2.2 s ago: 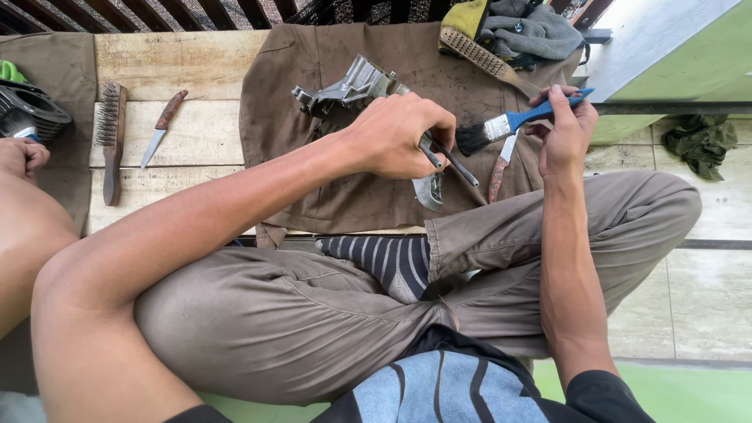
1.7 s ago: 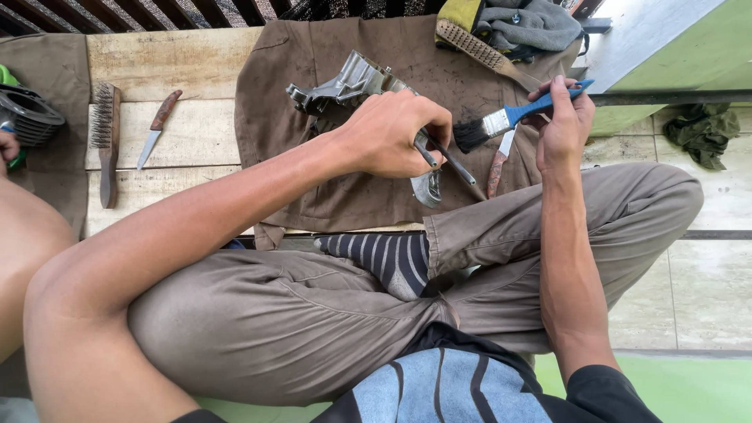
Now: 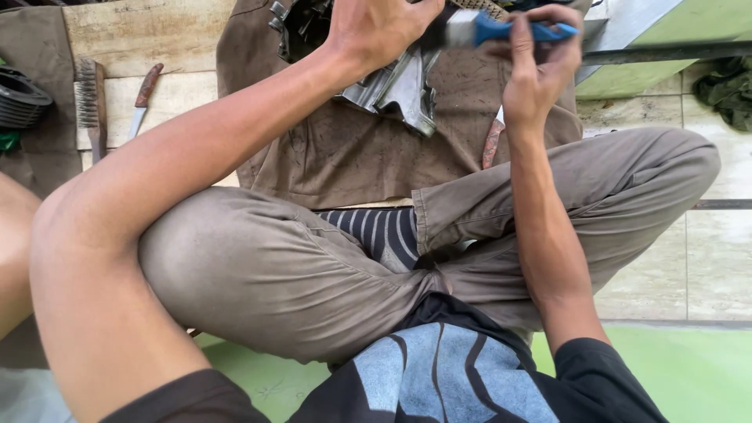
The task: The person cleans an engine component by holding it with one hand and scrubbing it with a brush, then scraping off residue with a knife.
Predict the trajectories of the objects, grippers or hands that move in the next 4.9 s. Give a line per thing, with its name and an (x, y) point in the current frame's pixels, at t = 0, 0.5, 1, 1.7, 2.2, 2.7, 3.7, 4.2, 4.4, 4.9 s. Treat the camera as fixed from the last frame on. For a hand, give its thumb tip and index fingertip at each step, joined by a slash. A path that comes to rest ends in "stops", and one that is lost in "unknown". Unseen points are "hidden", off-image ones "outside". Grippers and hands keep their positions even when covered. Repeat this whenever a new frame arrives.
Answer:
blue-handled paintbrush: (491, 29) (451, 44) (541, 18) (492, 40) (493, 66) (496, 53) (505, 67) stops
right hand: (510, 30)/(522, 21) (476, 47)/(498, 39) (539, 19)/(548, 17) (540, 25)/(547, 16) (542, 27)/(548, 15) (540, 22)/(547, 16) (530, 27)/(534, 29) stops

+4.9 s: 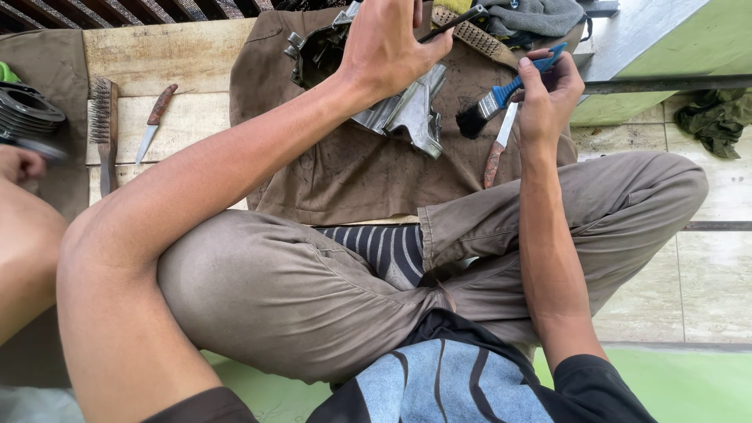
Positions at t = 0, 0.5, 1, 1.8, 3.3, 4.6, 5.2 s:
blue-handled paintbrush: (506, 92) (506, 94) (506, 94) (505, 95) (489, 67) (493, 73) (494, 73)
left hand: (450, 31)/(415, 29) (448, 33)/(414, 25) (447, 33)/(425, 3) (446, 33)/(424, 1) (447, 34)/(413, 21) stops
right hand: (527, 56)/(530, 58) (525, 58)/(529, 61) (524, 60)/(528, 60) (522, 60)/(526, 63) (502, 67)/(514, 65) (499, 69)/(510, 77) (510, 63)/(506, 67)

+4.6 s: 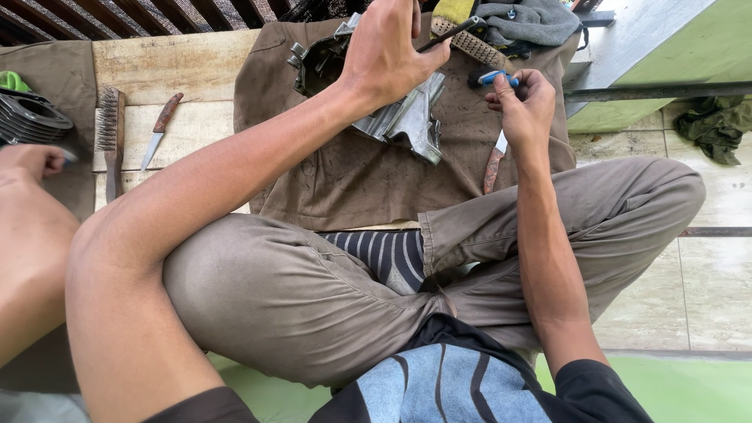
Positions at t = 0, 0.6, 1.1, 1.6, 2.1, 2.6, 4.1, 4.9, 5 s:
blue-handled paintbrush: (492, 79) (494, 79) (490, 80) (480, 86) (476, 102) (466, 95) (497, 107) (403, 142) (473, 102)
left hand: (444, 42)/(411, 31) (445, 42)/(412, 31) (445, 42)/(412, 28) (447, 41)/(411, 33) (446, 41)/(415, 35) (447, 44)/(418, 40) (445, 42)/(422, 40) (444, 42)/(413, 54) (446, 42)/(413, 55)
right hand: (498, 74)/(509, 82) (509, 68)/(505, 72) (490, 79)/(488, 83) (489, 78)/(487, 83) (509, 87)/(536, 102) (504, 78)/(521, 98) (523, 92)/(556, 99) (420, 153)/(437, 166) (495, 104)/(496, 127)

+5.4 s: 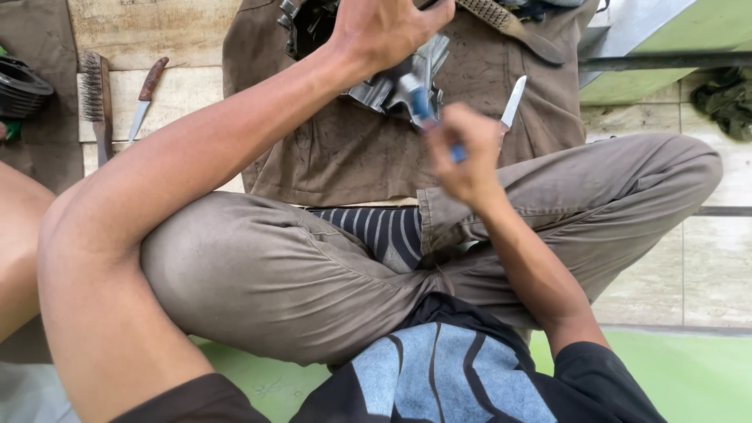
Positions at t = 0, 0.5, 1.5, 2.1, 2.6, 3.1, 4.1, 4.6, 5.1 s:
blue-handled paintbrush: (421, 103) (627, 16) (490, 103) (494, 60) stops
small knife with brown handle: (504, 123) (504, 123) (504, 123) (504, 123) (505, 112) (503, 52) (465, 41) stops
right hand: (438, 122)/(455, 130) (659, 25)/(672, 37) (509, 109)/(505, 97) (488, 129)/(517, 98) (504, 123)/(510, 90) (535, 65)/(534, 43) (509, 46)/(517, 31) stops

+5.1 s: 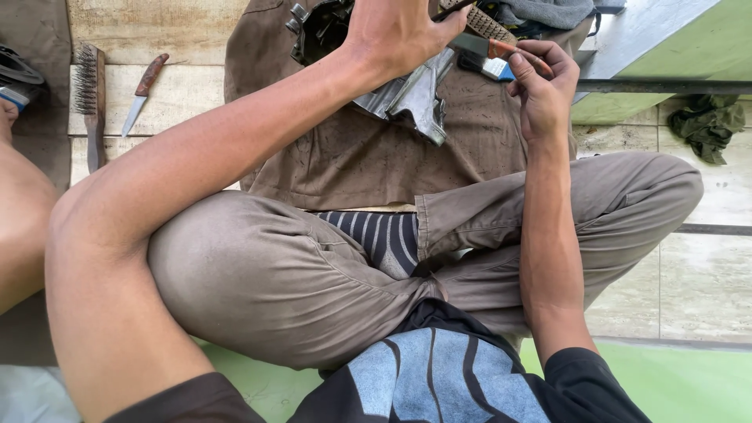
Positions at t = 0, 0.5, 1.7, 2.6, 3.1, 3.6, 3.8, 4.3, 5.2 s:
left hand: (467, 9)/(445, 0) (466, 9)/(446, 0) (467, 6)/outside (463, 12)/(431, 0) (463, 13)/(431, 13) (467, 12)/(433, 2) (465, 13)/outside (465, 12)/outside (463, 10)/(435, 13)

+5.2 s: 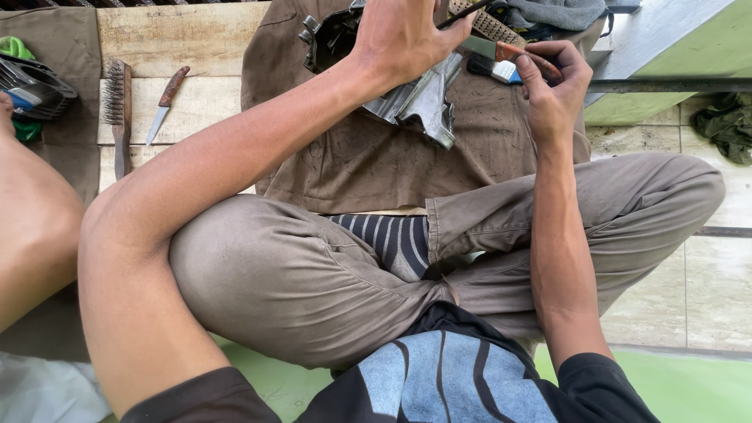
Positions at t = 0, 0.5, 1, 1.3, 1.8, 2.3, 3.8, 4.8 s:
right hand: (519, 54)/(530, 48) (518, 55)/(529, 49) (518, 58)/(529, 51) (517, 59)/(527, 52) (516, 59)/(527, 51) (520, 59)/(531, 51) (513, 58)/(524, 48) (507, 65)/(509, 52)

